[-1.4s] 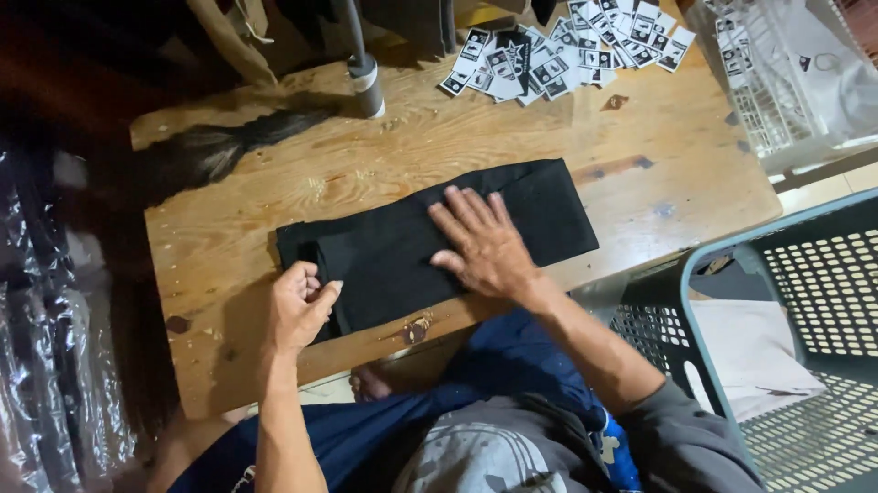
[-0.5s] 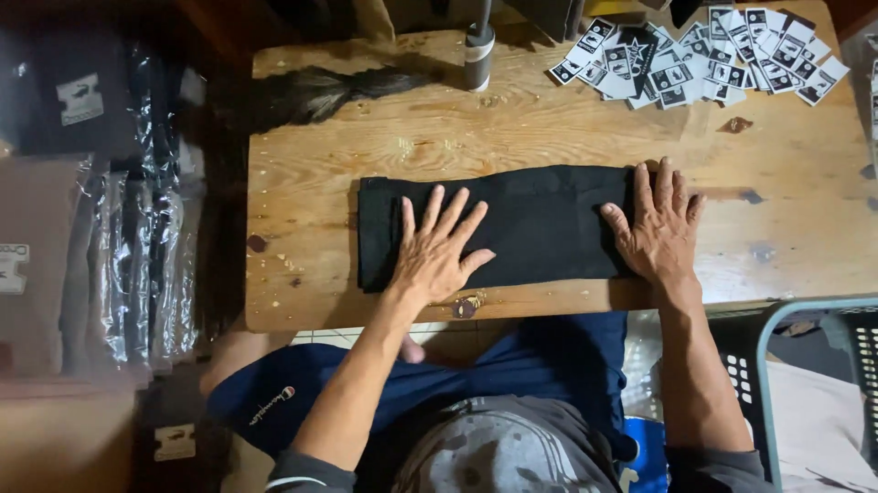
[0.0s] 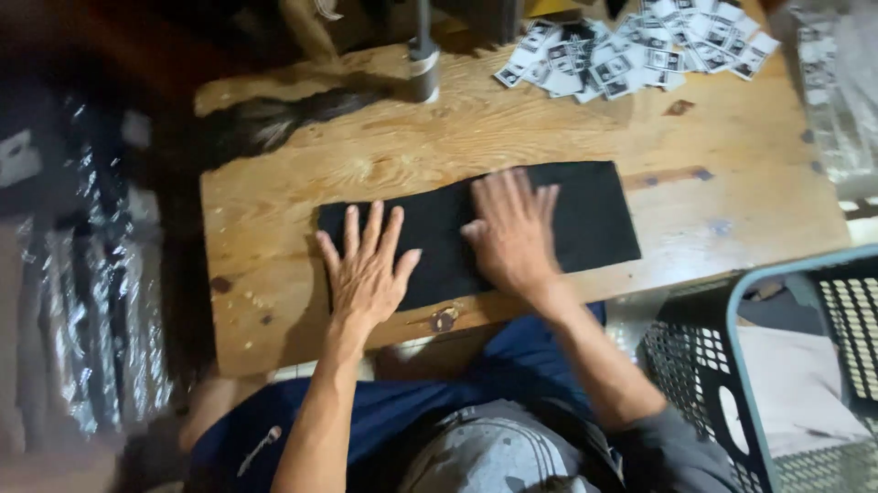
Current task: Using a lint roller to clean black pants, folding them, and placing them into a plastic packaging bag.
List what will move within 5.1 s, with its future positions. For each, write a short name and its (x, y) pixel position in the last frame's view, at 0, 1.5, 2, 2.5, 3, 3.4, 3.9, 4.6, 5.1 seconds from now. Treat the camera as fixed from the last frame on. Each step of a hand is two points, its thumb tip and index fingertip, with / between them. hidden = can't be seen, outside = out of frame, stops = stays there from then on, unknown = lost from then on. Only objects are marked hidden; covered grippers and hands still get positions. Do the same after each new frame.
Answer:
left hand: (417, 254)/(399, 210) (400, 237)/(382, 198) (332, 234)/(296, 211) (436, 246)/(403, 205) (387, 245)/(359, 211) (379, 251)/(353, 217) (380, 260)/(350, 220) (358, 265)/(340, 227) (356, 262)/(331, 222)
right hand: (468, 229)/(478, 182) (482, 214)/(498, 167) (537, 192)/(565, 153) (539, 194)/(565, 154) (429, 242)/(433, 194) (534, 207)/(559, 163) (547, 203)/(575, 162) (446, 199)/(437, 167) (333, 149)/(301, 118)

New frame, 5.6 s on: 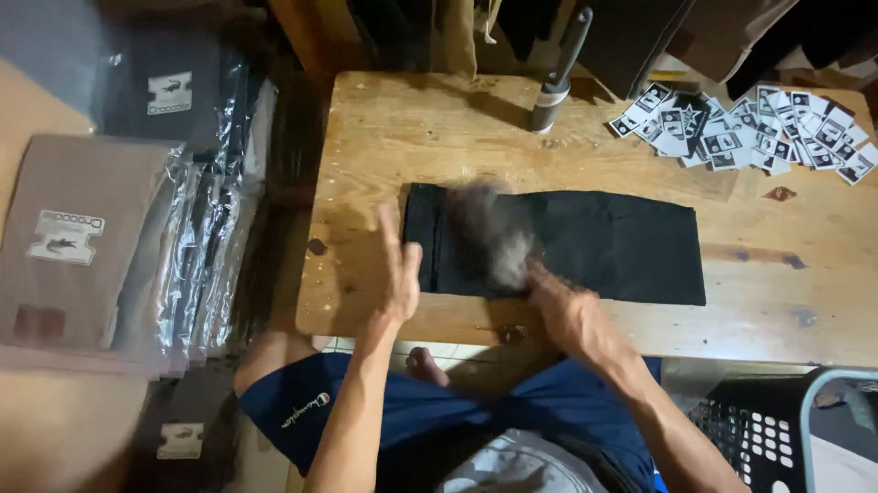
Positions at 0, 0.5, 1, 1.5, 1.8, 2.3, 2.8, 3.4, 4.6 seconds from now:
brown feather duster: (497, 244) (447, 276) (814, 292) (690, 282) (684, 262) (735, 292) (480, 274) (642, 252) (401, 130)
left hand: (413, 243)/(388, 212) (347, 234)/(340, 212) (458, 273)/(457, 230) (458, 272)/(457, 232) (457, 273)/(455, 233) (456, 272)/(455, 232) (450, 271)/(446, 241) (451, 270)/(450, 232) (450, 267)/(452, 229)
right hand: (528, 291)/(516, 271) (501, 308)/(484, 274) (764, 357)/(785, 319) (694, 375)/(690, 332) (677, 356)/(664, 312) (730, 381)/(739, 335) (521, 335)/(505, 307) (664, 329)/(673, 288) (540, 274)/(575, 223)

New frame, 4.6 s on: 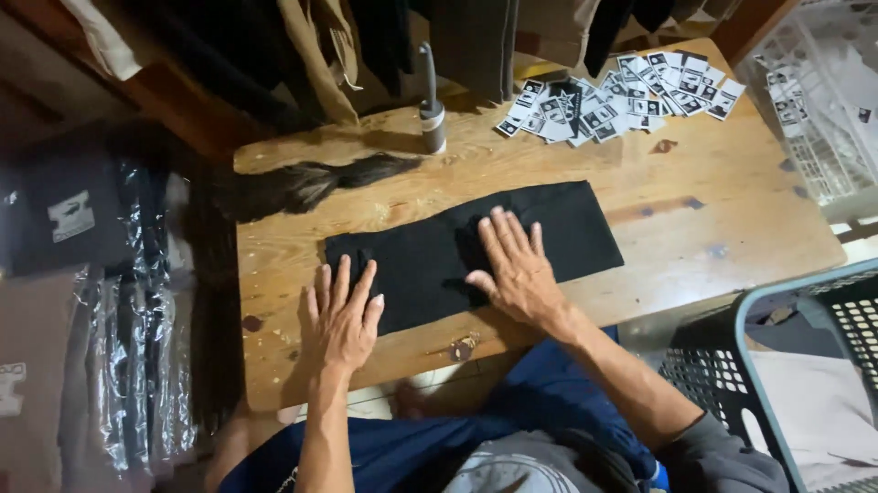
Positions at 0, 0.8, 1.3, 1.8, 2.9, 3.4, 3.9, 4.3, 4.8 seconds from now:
black pants: (472, 253) (472, 253) (469, 251) (480, 248) (520, 240) (533, 242) (487, 248) (443, 256) (445, 256)
left hand: (380, 299)/(373, 263) (352, 292)/(345, 270) (374, 298)/(345, 267) (360, 293)/(345, 268) (314, 303)/(297, 278) (333, 300)/(317, 276) (336, 298)/(330, 274) (333, 299)/(338, 288) (321, 301)/(324, 285)
right hand: (465, 280)/(482, 223) (392, 320)/(388, 288) (413, 273)/(423, 276) (612, 207)/(616, 204) (804, 200)/(808, 202) (752, 197)/(779, 210) (615, 210)/(624, 230) (440, 297)/(406, 282) (403, 311)/(374, 290)

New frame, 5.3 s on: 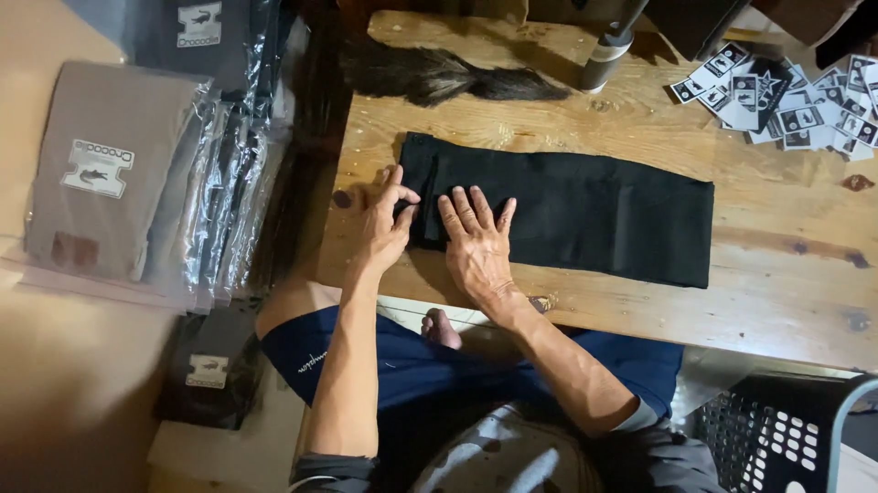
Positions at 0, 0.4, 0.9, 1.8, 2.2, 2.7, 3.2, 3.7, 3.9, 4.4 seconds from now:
black pants: (556, 210) (552, 211) (584, 224) stops
clear plastic bag: hidden hidden hidden hidden hidden hidden (826, 142) (820, 155) (825, 166) (682, 184)
left hand: (412, 209)/(414, 204) (413, 206)/(414, 203) (425, 214)/(413, 202) (487, 215)/(499, 181) (498, 218)/(478, 164) (500, 218)/(467, 164) (501, 218)/(470, 167) (522, 226)/(490, 174) (516, 228)/(488, 178) (514, 212)/(518, 188)
right hand: (453, 244)/(440, 200) (449, 240)/(434, 203) (515, 253)/(535, 209) (596, 209)/(659, 171) (654, 226)/(699, 193) (698, 203)/(740, 181) (795, 179)/(808, 180) (790, 209)/(784, 210) (790, 275)/(763, 264) (797, 302)/(794, 299)

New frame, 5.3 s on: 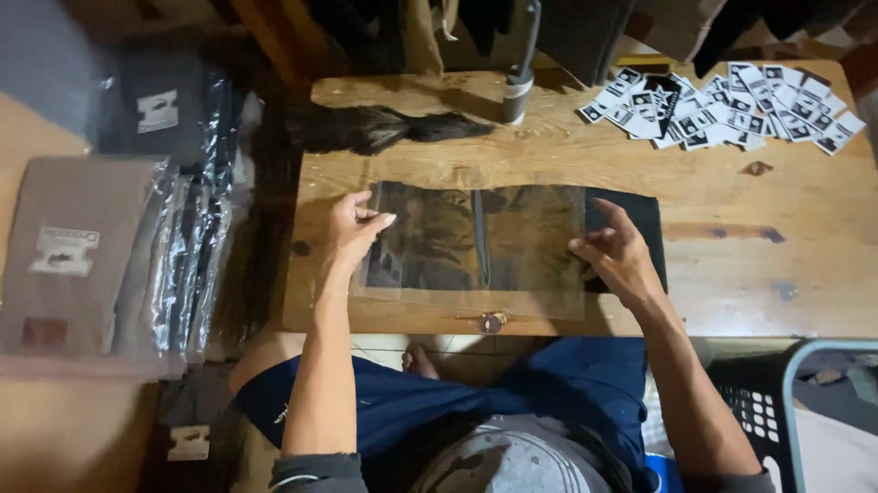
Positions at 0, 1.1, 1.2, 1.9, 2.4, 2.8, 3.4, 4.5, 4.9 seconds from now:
black pants: (516, 240) (516, 240) (516, 240) (516, 240) (516, 240) (516, 240) (516, 240) (526, 226) (485, 227)
left hand: (390, 216)/(367, 194) (379, 215)/(365, 198) (381, 215)/(367, 198) (379, 215)/(365, 197) (377, 217)/(363, 197) (374, 220)/(359, 197) (502, 203)/(509, 188) (551, 237)/(561, 217) (534, 238)/(526, 229)
right hand: (570, 244)/(597, 201) (555, 230)/(558, 224) (556, 231)/(558, 224) (555, 231)/(558, 224) (554, 233)/(557, 223) (553, 232)/(555, 222) (558, 231)/(559, 226) (657, 241)/(627, 209) (556, 253)/(565, 209)

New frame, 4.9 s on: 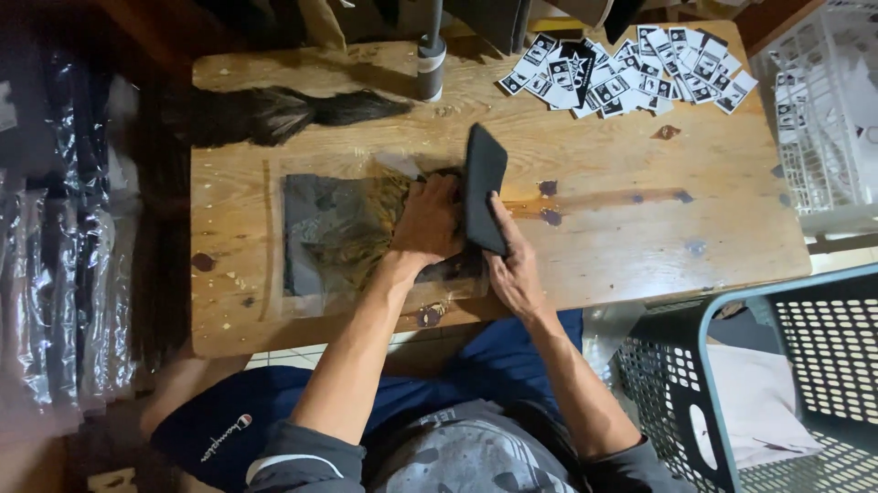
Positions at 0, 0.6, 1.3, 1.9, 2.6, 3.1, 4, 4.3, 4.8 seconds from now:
black pants: (405, 227) (391, 230) (387, 232) (401, 254) (520, 255) (539, 246) (559, 252) (562, 263) (573, 259)
clear plastic bag: (384, 236) (285, 271) (275, 267) (287, 266) (351, 285) (354, 279) (313, 252) (316, 243) (316, 242)
left hand: (465, 225)/(455, 217) (382, 232)/(380, 200) (375, 234)/(371, 200) (369, 242)/(360, 206) (354, 212)/(306, 190) (347, 230)/(330, 200) (405, 248)/(381, 226) (399, 245)/(388, 235) (390, 242)/(388, 237)
right hand: (487, 241)/(492, 195) (472, 277)/(448, 227) (415, 215)/(459, 176) (435, 218)/(473, 165) (465, 240)/(464, 191) (453, 225)/(484, 170) (476, 311)/(482, 235) (499, 338)/(483, 262) (526, 296)/(511, 262)

